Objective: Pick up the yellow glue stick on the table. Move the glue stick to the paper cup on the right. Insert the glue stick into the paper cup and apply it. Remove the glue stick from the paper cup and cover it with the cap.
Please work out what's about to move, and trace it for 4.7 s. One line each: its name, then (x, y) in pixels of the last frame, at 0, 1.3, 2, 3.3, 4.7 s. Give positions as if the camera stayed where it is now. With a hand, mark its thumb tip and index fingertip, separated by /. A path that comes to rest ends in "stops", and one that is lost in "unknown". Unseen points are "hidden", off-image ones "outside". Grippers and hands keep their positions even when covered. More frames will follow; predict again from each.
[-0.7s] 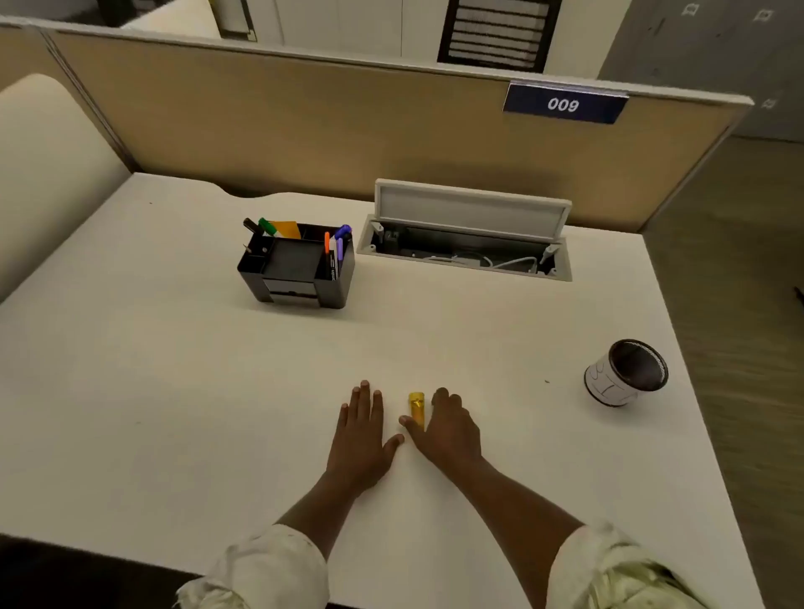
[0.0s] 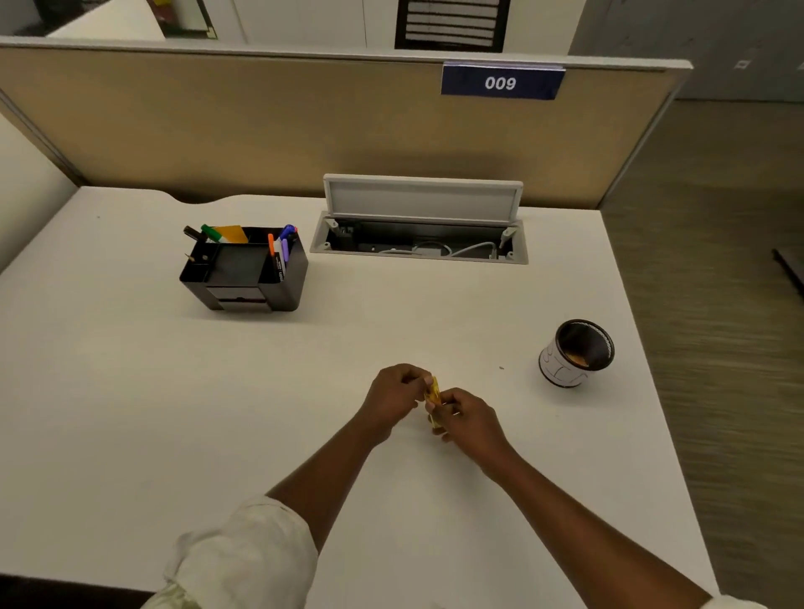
yellow glue stick: (435, 401) (627, 340) (630, 323) (576, 345) (421, 351)
yellow glue stick cap: (432, 380) (593, 333) (564, 336) (555, 337) (415, 327)
left hand: (433, 377)/(436, 382) (602, 336)/(592, 331) (575, 339)/(567, 338) (557, 339)/(556, 334) (424, 351)/(436, 350)
right hand: (435, 401)/(439, 407) (636, 331)/(623, 341) (626, 329)/(638, 307) (592, 345)/(587, 335) (428, 341)/(405, 361)

